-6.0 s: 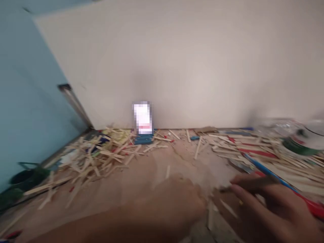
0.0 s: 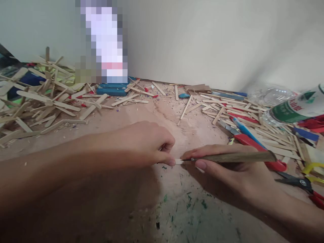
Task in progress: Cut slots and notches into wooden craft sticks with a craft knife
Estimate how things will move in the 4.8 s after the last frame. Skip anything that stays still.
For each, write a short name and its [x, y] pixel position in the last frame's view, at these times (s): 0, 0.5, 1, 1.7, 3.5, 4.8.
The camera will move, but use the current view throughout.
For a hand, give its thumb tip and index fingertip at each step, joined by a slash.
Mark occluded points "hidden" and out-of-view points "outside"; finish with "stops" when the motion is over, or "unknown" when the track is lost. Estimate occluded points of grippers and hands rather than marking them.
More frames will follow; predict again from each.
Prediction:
craft knife with olive wooden handle: [230, 158] [230, 159] [231, 159] [231, 161] [226, 164] [227, 156]
right hand: [188, 160]/[184, 162] [185, 162]/[184, 162] [187, 160]/[184, 161] [185, 162]/[183, 163] [191, 163]/[185, 166] [187, 159]/[188, 154]

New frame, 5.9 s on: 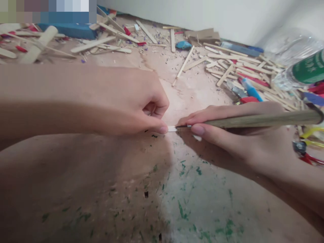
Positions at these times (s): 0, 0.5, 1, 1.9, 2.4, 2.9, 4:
craft knife with olive wooden handle: [251, 122] [251, 124] [249, 125] [247, 121] [241, 122] hidden [254, 119]
left hand: [163, 125]/[137, 121] [163, 123]/[138, 123] [159, 122]/[133, 127] [164, 125]/[138, 122] [163, 127]/[139, 123] unknown

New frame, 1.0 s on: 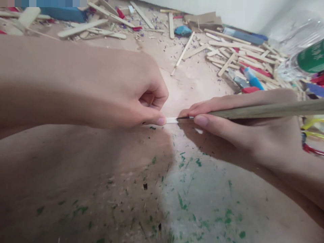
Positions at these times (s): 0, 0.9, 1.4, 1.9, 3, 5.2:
craft knife with olive wooden handle: [253, 112] [252, 108] [245, 108] hidden [260, 105] [258, 110]
wooden craft stick with markings: [172, 120] [172, 119] [171, 119] hidden [171, 118] [181, 115]
left hand: [158, 114]/[129, 118] [162, 117]/[136, 114] [162, 119]/[137, 115] unknown

